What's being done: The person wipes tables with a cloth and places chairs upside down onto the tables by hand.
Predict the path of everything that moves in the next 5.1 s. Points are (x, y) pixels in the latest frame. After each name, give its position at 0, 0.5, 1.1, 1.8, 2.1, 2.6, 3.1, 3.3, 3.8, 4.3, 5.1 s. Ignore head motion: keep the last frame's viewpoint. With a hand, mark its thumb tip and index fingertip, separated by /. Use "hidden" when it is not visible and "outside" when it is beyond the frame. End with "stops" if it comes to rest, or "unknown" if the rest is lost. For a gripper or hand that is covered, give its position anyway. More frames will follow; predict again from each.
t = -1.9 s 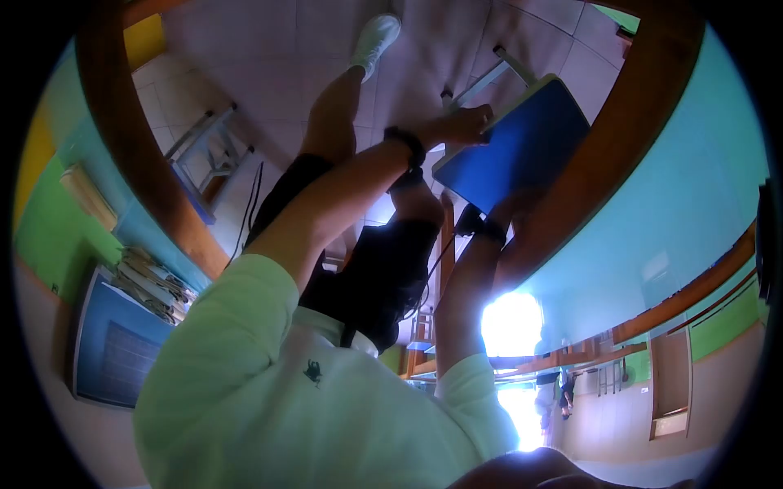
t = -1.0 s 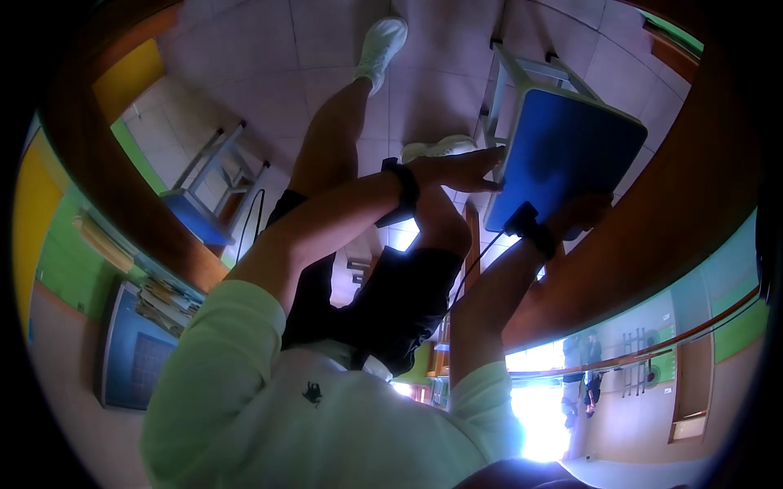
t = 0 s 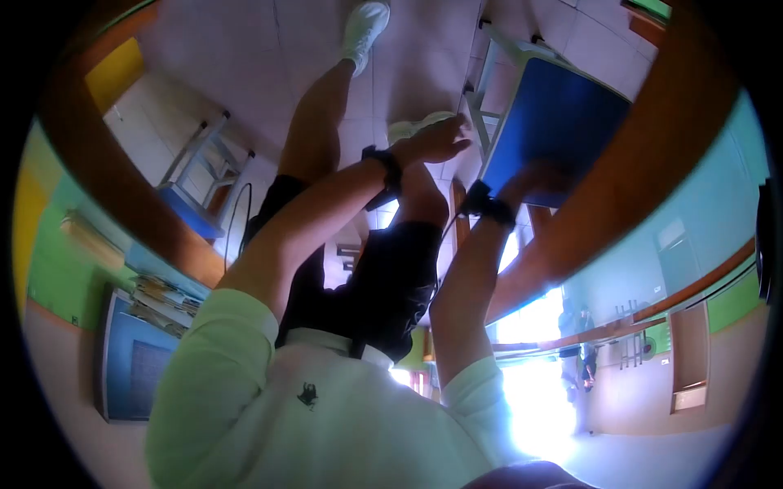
blue-seated stool with gray metal legs: (551, 122) (572, 134) stops
blue-seated stool with gray metal legs: (199, 186) (199, 186) (199, 186) (199, 186) (199, 186) (199, 186) (199, 186) (199, 186) (199, 186) (201, 198) (206, 210)
left hand: (474, 146)/(470, 127) (572, 234)/(595, 222) (591, 350)/(611, 348) (534, 326)/(536, 350) (519, 315)/(526, 342) (242, 306)/(252, 290) (246, 252)/(228, 232) (246, 215)/(242, 202) (212, 198)/(217, 176) (187, 208)/(194, 187) (198, 211)/(205, 199)
right hand: (550, 162)/(567, 166) (477, 221)/(477, 201) (533, 349)/(536, 343) (256, 243)/(252, 227) (217, 280)/(217, 268) (201, 311)/(191, 316) (201, 288)/(190, 305) (199, 285)/(186, 302) (197, 281)/(178, 293) (185, 284)/(164, 288) (196, 289)/(172, 293)

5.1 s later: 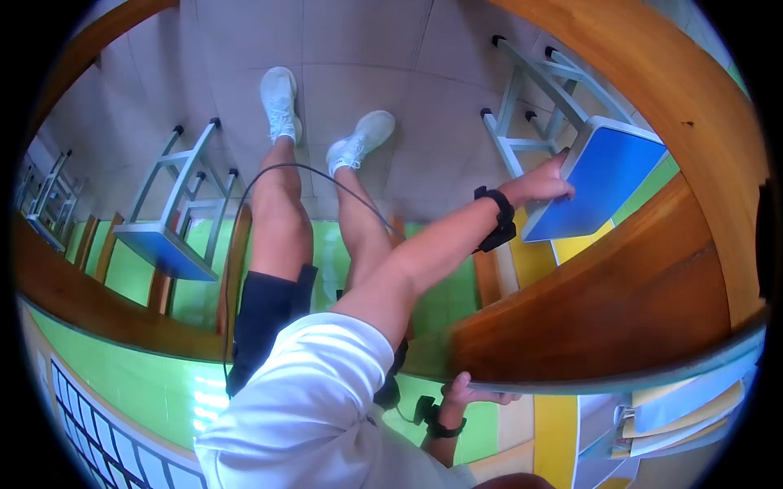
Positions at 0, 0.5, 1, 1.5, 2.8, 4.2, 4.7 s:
blue-seated stool with gray metal legs: (585, 165) (540, 204) (519, 215) (493, 240) (473, 240) (482, 214) (482, 214)
left hand: (572, 196)/(576, 160) (527, 211)/(541, 176) (479, 208)/(493, 186) (464, 190)/(464, 158) (511, 181)/(556, 141) unknown
right hand: (462, 370)/(517, 372) (471, 379)/(521, 389) (474, 380)/(528, 388) (481, 384)/(530, 397) (466, 250)/(450, 233) outside unknown

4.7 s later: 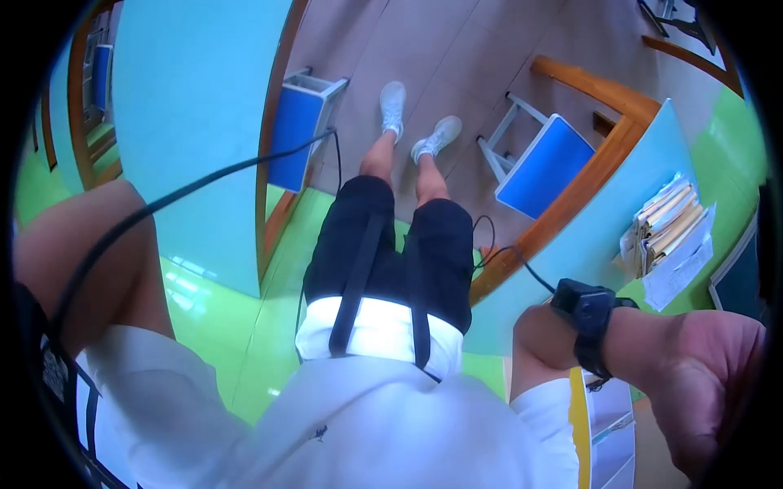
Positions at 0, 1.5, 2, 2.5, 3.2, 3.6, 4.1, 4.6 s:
blue-seated stool with gray metal legs: (300, 128) (312, 154) (323, 139) (357, 110) (406, 161) (438, 231) (425, 275) (426, 311)

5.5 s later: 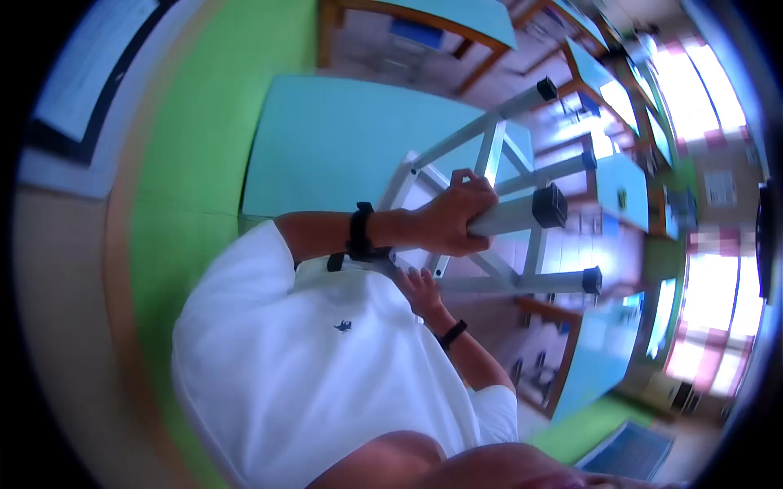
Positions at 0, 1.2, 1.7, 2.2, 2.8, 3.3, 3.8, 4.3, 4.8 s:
blue-seated stool with gray metal legs: (465, 214) (447, 184) (448, 186) (430, 185) (395, 195) (397, 195) (405, 208) stops
left hand: (484, 243)/(490, 220) (474, 225)/(476, 213) (468, 224)/(471, 215) (429, 214)/(428, 203) (376, 216)/(375, 214) (369, 228)/(366, 230) (363, 279)/(351, 278) (483, 247)/(462, 248) (514, 235)/(492, 241)
right hand: (404, 287)/(394, 273) (418, 261)/(409, 250) (413, 259)/(405, 249) (406, 255)/(397, 242) (379, 246)/(375, 235) (402, 272)/(392, 265) (517, 297)/(517, 289) (564, 300)/(568, 287) (585, 275)/(584, 267)

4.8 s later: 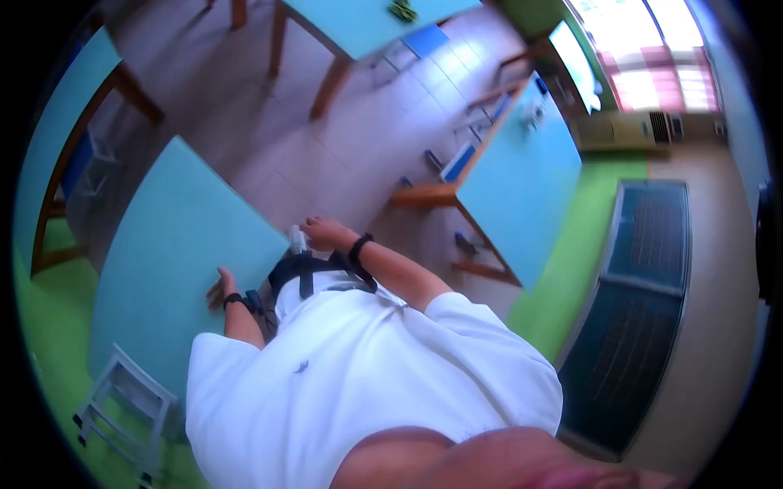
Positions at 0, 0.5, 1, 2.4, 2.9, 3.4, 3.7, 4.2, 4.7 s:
blue-seated stool with gray metal legs: (83, 165) (83, 165) (83, 165) (83, 165) (81, 185) (89, 183) (91, 187) (88, 202) (88, 208)
left hand: (218, 267)/(208, 298) (267, 217)/(248, 224) (236, 182)/(239, 187) (76, 179)/(79, 183) (79, 181)/(86, 180) (90, 188)/(99, 186) (94, 191)/(101, 196) (91, 195)/(95, 208) (84, 193)/(85, 201)
right hand: (311, 248)/(304, 234) (329, 120)/(323, 103) (316, 71)/(316, 61) (55, 134)/(54, 138) (72, 144)/(72, 145) (71, 145)/(73, 145) (73, 144)/(73, 145) (65, 171)/(64, 171) (86, 196)/(86, 192)

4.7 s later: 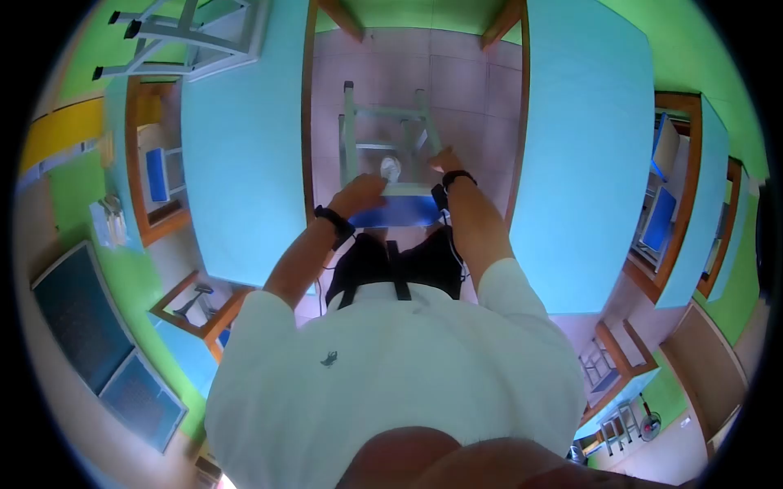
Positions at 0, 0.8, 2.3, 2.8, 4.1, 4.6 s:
blue-seated stool with gray metal legs: (391, 171) (398, 125) (605, 71) (627, 78) (611, 98) (618, 100)
left hand: (384, 202)/(381, 190) (360, 202)/(363, 175) (558, 144)/(573, 125) (582, 135)/(591, 114) (585, 152)/(602, 152) (597, 52)/(594, 37)
right hand: (434, 163)/(446, 161) (435, 143)/(438, 150) (642, 149)/(646, 154) (656, 138)/(659, 137) (643, 151)/(640, 155) (643, 153)/(640, 156)

